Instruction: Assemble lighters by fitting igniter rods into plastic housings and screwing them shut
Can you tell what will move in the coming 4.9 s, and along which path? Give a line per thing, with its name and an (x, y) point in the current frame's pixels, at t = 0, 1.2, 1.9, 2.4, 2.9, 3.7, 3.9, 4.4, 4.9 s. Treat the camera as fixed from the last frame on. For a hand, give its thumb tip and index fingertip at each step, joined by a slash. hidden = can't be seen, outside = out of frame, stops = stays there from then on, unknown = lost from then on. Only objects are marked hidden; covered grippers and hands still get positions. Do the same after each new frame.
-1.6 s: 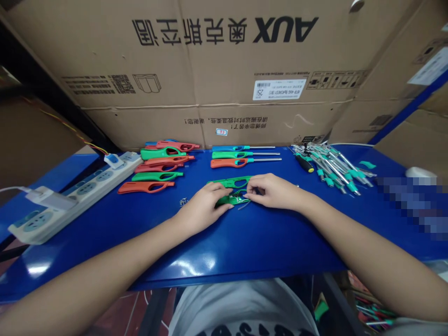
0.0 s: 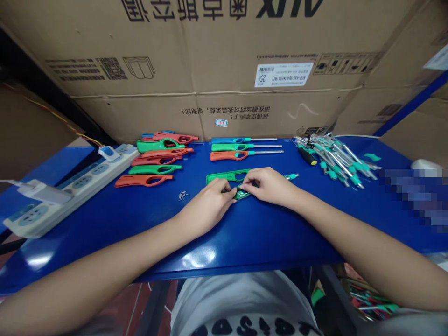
left hand: (236, 199)/(237, 198) (232, 201)/(239, 198) (231, 202)/(238, 196) (232, 203)/(235, 194) (223, 204)/(233, 190) (223, 203)/(230, 196) (222, 204)/(232, 193) (226, 201)/(237, 198) (227, 201)/(237, 195)
right hand: (241, 186)/(245, 191) (254, 197)/(251, 193) (254, 200)/(251, 196) (253, 198)/(245, 194) (247, 197)/(243, 196) (247, 190)/(243, 191) (248, 190)/(246, 192) (252, 195)/(245, 194) (249, 192)/(248, 193)

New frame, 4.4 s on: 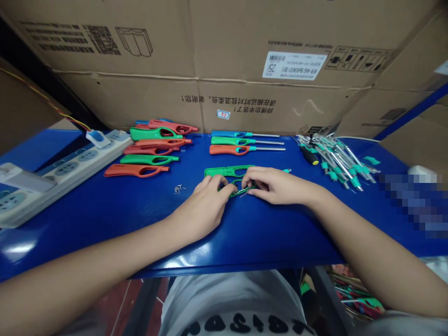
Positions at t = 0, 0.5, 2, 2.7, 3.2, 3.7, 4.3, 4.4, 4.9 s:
left hand: (225, 198)/(236, 195) (225, 198)/(236, 192) (225, 199)/(238, 193) (226, 199)/(237, 193) (226, 200)/(236, 194) (226, 200)/(236, 194) (227, 199)/(242, 190) stops

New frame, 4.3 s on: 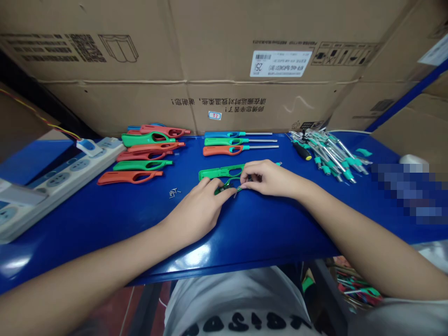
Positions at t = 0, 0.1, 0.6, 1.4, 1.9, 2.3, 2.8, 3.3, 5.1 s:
left hand: (222, 200)/(237, 190) (222, 200)/(238, 190) (221, 200)/(239, 191) (223, 202)/(236, 192) (226, 200)/(229, 192) (224, 201)/(228, 194) (223, 202)/(227, 194) (222, 202)/(228, 194) (225, 199)/(232, 187)
right hand: (242, 188)/(243, 187) (243, 186)/(244, 187) (252, 188)/(244, 190) (249, 191)/(241, 190) (249, 190)/(243, 190) (251, 192)/(242, 191) (248, 196)/(241, 195) (243, 189)/(240, 191) (307, 140)/(307, 138)

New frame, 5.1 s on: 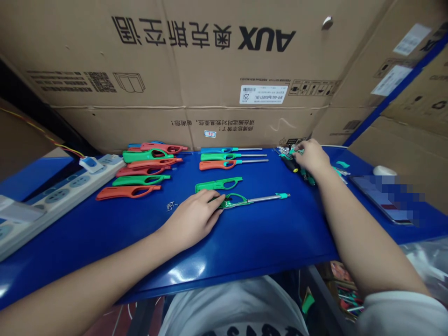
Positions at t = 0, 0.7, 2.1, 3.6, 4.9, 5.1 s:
small teal trigger piece: hidden (265, 173) (261, 175) (228, 202) stops
right hand: (293, 154)/(293, 152) (267, 173)/(261, 173) (264, 178)/(268, 178) (239, 202)/(239, 208) (235, 202)/(237, 201) (235, 202)/(237, 202)

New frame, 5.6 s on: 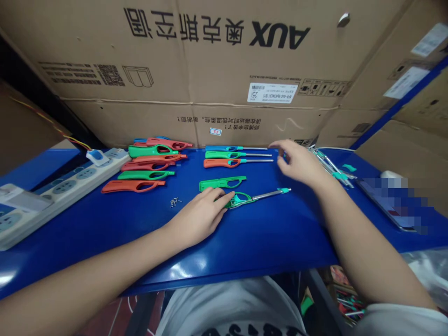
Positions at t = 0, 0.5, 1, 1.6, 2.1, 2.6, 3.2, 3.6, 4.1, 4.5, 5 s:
clear lighter gas tank: hidden hidden hidden (225, 181) (222, 189) (220, 191) (221, 190) (223, 193) stops
left hand: (225, 209)/(235, 196) (223, 208)/(237, 198) (224, 208)/(233, 196) (230, 191)/(235, 186) (227, 187)/(227, 198) (227, 188)/(220, 204) (227, 188)/(221, 195) (229, 191)/(228, 198) (230, 192)/(229, 199) stops
right hand: (279, 160)/(270, 150) (308, 162)/(308, 162) (312, 159)/(313, 160) (238, 177)/(235, 180) (237, 213)/(233, 208) (233, 199)/(236, 198) (234, 195)/(231, 195) (233, 191)/(231, 194) (234, 191)/(234, 195) (234, 193)/(236, 197) (233, 193)/(238, 198)

